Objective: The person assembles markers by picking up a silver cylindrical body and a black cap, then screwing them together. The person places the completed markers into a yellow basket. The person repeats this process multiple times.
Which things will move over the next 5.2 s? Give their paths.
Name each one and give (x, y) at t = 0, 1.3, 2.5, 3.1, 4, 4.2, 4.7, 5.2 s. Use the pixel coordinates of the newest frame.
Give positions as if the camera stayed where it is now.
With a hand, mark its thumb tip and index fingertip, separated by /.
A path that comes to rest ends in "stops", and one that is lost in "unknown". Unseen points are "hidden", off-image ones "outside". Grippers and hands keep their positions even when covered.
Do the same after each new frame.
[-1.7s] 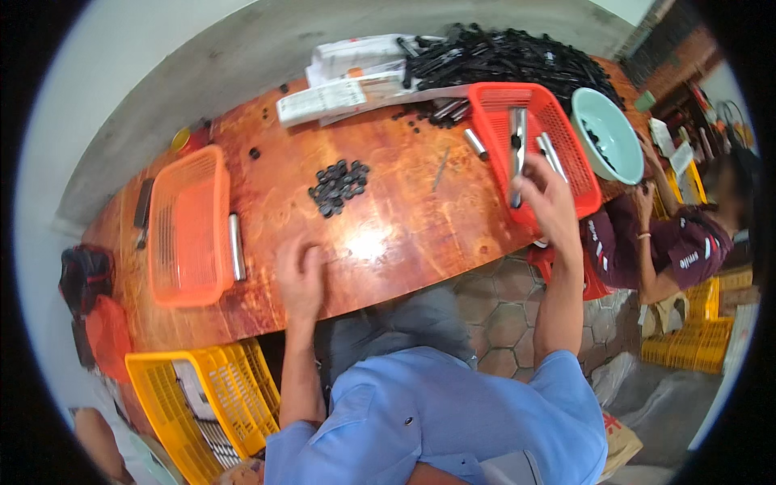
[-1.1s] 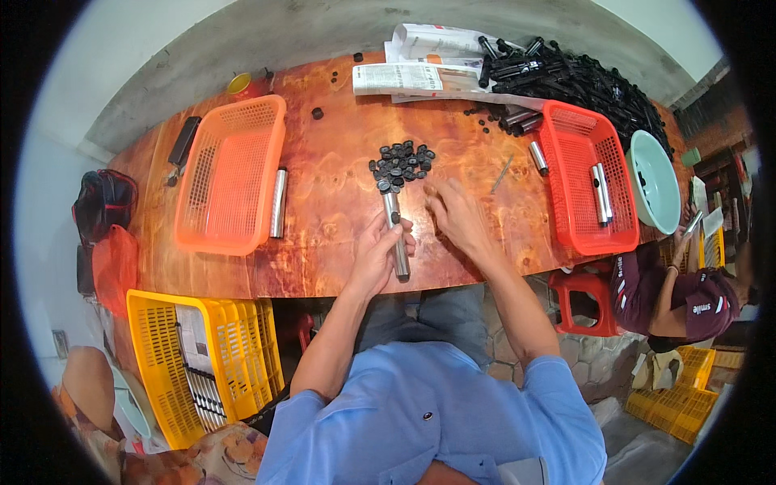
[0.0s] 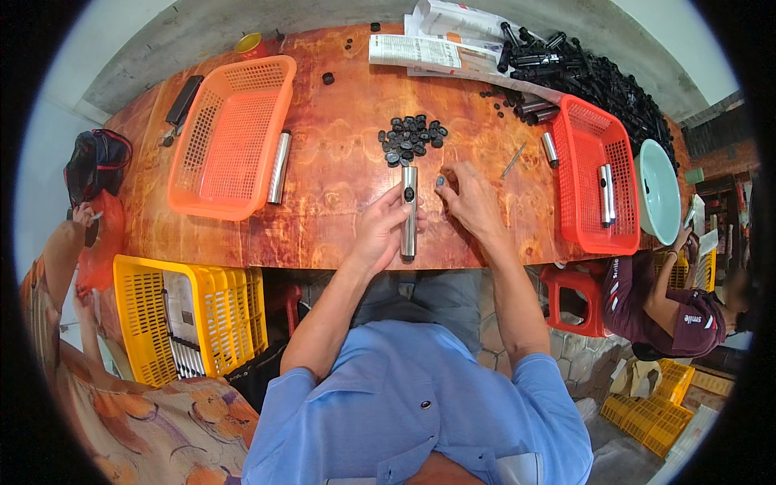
silver cylindrical marker body: (409, 213) (415, 221) (436, 227) (421, 204) (425, 210) (426, 209) (423, 209) (427, 215)
small black cap: (440, 182) (418, 201) (446, 210) hidden hidden hidden hidden hidden
left hand: (407, 204)/(413, 187) (414, 201)/(425, 195) (443, 212)/(448, 210) (428, 214)/(429, 189) (427, 221)/(432, 199) (427, 221)/(434, 199) (426, 219)/(431, 198) (422, 228)/(430, 207)
right hand: (443, 186)/(447, 173) (427, 213)/(429, 194) (458, 194)/(451, 183) (451, 193)/(445, 185) (453, 214)/(453, 205) (452, 212)/(454, 203) (442, 167)/(459, 149) (443, 173)/(459, 151)

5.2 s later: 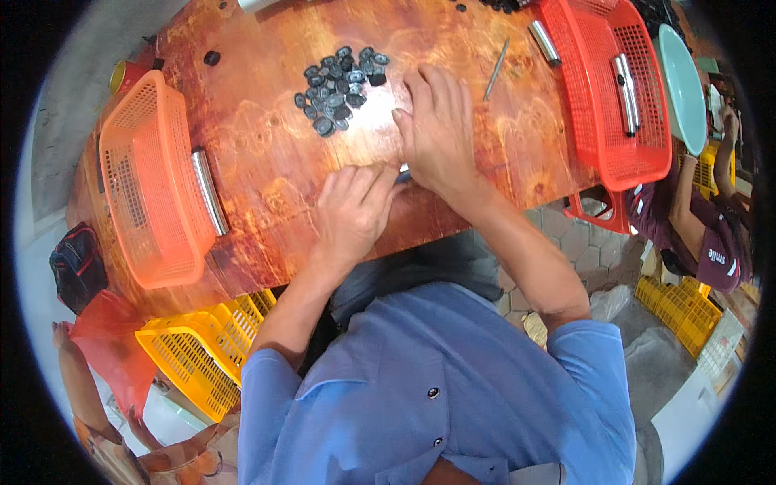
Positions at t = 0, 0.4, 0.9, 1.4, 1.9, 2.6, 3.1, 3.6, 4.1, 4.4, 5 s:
silver cylindrical marker body: (395, 177) (392, 173) (387, 162) (379, 186) (260, 198) (216, 168) (210, 160) (202, 153) (206, 153) (207, 173) (207, 173)
silver cylindrical marker body: (623, 97) (623, 97) (623, 97) (623, 97) (623, 97) (623, 97) (623, 97) (623, 97) (620, 89) (600, 87) (585, 62)
left hand: (395, 191)/(395, 166) (400, 182)/(394, 159) (394, 158)/(390, 136) (375, 157)/(388, 153) (267, 203)/(248, 211) (231, 174)/(216, 155) (229, 169)/(212, 151) (224, 166)/(209, 152) (228, 165)/(207, 151) (257, 154)/(241, 141) (411, 134)/(417, 99)
right hand: (399, 115)/(412, 77) (397, 112)/(414, 74) (436, 88)/(442, 70) (425, 87)/(426, 73) (416, 85)/(418, 74) (421, 93)/(419, 81) (425, 97)/(424, 85) (419, 113)/(419, 93) (611, 112)/(622, 99) (607, 108)/(610, 101) (576, 117)/(590, 102)

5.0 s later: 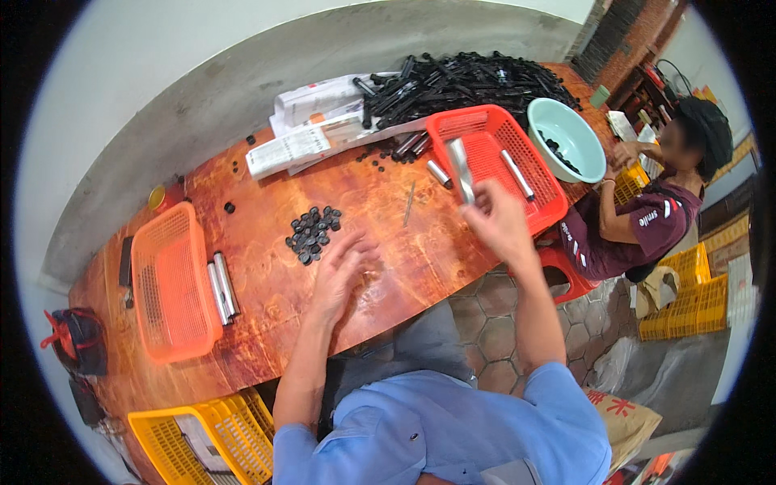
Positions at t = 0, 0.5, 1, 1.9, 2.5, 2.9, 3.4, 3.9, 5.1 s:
silver cylindrical marker body: (461, 171) (284, 226) (285, 240) (284, 228) (285, 226) (309, 238) (316, 245) (317, 247) (279, 245)
small black cap: hidden hidden hidden (352, 235) (360, 241) (336, 226) (315, 226) (317, 227) hidden
left hand: (359, 251)/(362, 232) (275, 221)/(284, 212) (270, 228)/(281, 223) (274, 224)/(279, 212) (273, 221)/(279, 210) (298, 231)/(307, 211) (313, 236)/(319, 213) (315, 229)/(325, 213) (263, 227)/(281, 220)
right hand: (463, 209)/(474, 196) (378, 282)/(380, 268) (363, 267)/(360, 252) (350, 241)/(349, 228) (365, 247)/(362, 235) (340, 234)/(336, 218) (323, 231)/(314, 219) (326, 235)/(315, 225) (351, 232)/(351, 219)

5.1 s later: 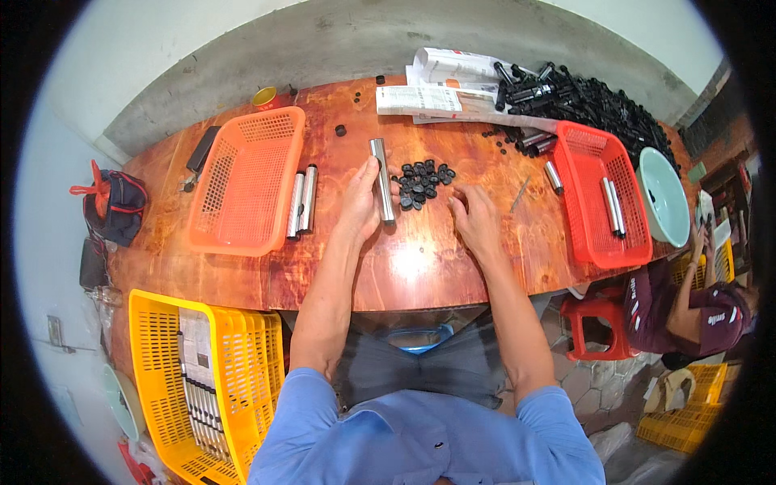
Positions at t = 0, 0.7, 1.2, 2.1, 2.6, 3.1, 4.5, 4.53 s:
silver cylindrical marker body: (382, 182) (403, 237) (428, 249) (434, 253) (435, 258) (433, 257) (364, 252) (365, 250)
left hand: (373, 158)/(392, 159) (411, 241)/(409, 227) (430, 260)/(436, 235) (433, 265)/(439, 244) (436, 270)/(439, 250) (436, 265)/(436, 249) (374, 260)/(375, 245) (372, 258)/(374, 244)
right hand: (456, 199)/(460, 187) (447, 205)/(450, 195) (451, 241)/(447, 235) (444, 218)/(453, 216) (447, 219)/(455, 210) (444, 216)/(454, 204) (399, 250)/(392, 223) (392, 254)/(384, 226)

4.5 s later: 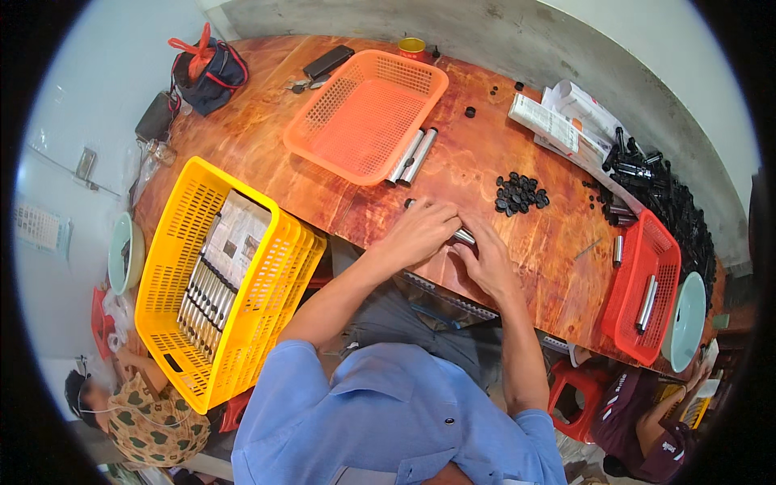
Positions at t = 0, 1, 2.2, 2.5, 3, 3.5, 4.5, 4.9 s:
silver cylindrical marker body: (418, 156) (430, 181) (362, 230) (325, 244) (296, 226) (409, 209) (451, 204) (450, 204)
silver cylindrical marker body: (446, 226) (472, 203) (392, 227) (360, 241) (335, 215) (442, 204) (480, 206) (478, 206)
silver cylindrical marker body: (406, 156) (416, 176) (345, 206) (318, 216) (289, 194) (252, 184) (215, 235) (215, 237)
left hand: (449, 235)/(457, 225) (423, 199)/(410, 171) (382, 247)/(362, 214) (343, 266)/(323, 232) (322, 238)/(306, 216) (253, 200)/(254, 198) (214, 247)/(213, 246) (217, 252)/(215, 247)
right hand: (468, 240)/(473, 214) (476, 225)/(490, 216) (382, 266)/(388, 247) (339, 273)/(345, 255) (310, 259)/(313, 228) (409, 232)/(422, 207) (453, 221)/(471, 199) (451, 223)/(470, 198)

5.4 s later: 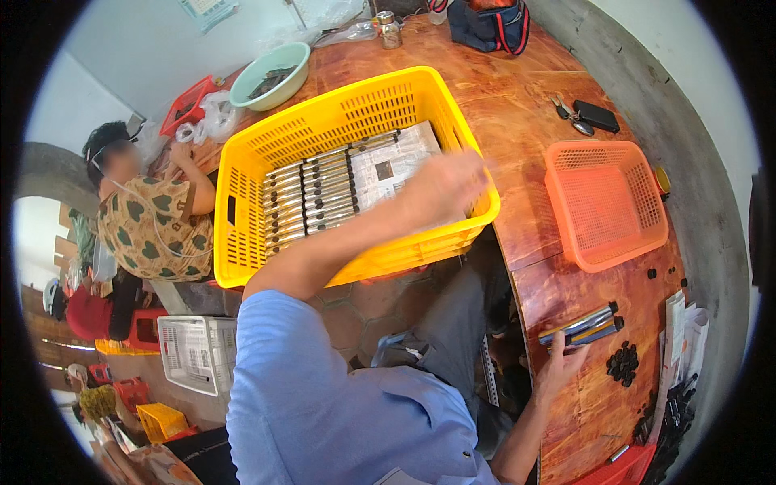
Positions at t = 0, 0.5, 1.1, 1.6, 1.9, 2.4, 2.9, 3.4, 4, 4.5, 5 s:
silver cylindrical marker body: (580, 323) (539, 320) (385, 124) (373, 145) stops
silver cylindrical marker body: (589, 336) (542, 337) (577, 333) (577, 333) (575, 333) (580, 329) (518, 317) (574, 326) (572, 322) (568, 325) (518, 327)
silver cylindrical marker body: hidden hidden hidden hidden hidden hidden (504, 307) (372, 153) (375, 152) stops
left hand: (484, 190)/(488, 171) (525, 337)/(533, 309) (380, 115)/(389, 120) (371, 153)/(371, 146) (367, 155)/(367, 150) (456, 154)/(459, 140) (512, 332)/(518, 296) (368, 164)/(373, 144) (366, 173)/(370, 152) (414, 149)/(414, 129) (505, 341)/(511, 318)
right hand: (561, 331)/(578, 321) (504, 339)/(528, 315) (557, 329)/(572, 319) (558, 328)/(566, 326) (557, 327)/(567, 326) (559, 329)/(563, 332) (501, 324)/(534, 301) (561, 331)/(578, 322) (560, 328)/(575, 319) (552, 331)/(567, 320) (500, 339)/(527, 314)

